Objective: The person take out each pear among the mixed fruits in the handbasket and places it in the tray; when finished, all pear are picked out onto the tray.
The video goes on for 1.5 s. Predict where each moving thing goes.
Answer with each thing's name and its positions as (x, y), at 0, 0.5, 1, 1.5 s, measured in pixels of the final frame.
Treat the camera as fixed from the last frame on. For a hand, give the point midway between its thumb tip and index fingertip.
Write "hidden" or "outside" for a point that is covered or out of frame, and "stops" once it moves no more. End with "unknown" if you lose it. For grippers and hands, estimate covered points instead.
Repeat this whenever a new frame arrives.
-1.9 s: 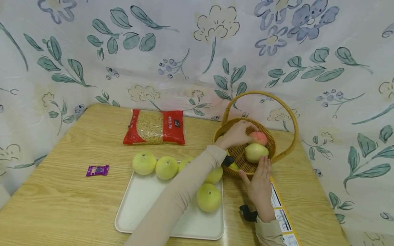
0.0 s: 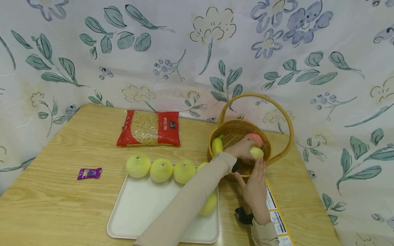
pale yellow pear: (253, 153) (255, 147) (244, 138) (226, 141)
left hand: (256, 153) (255, 146) (243, 134) (226, 136)

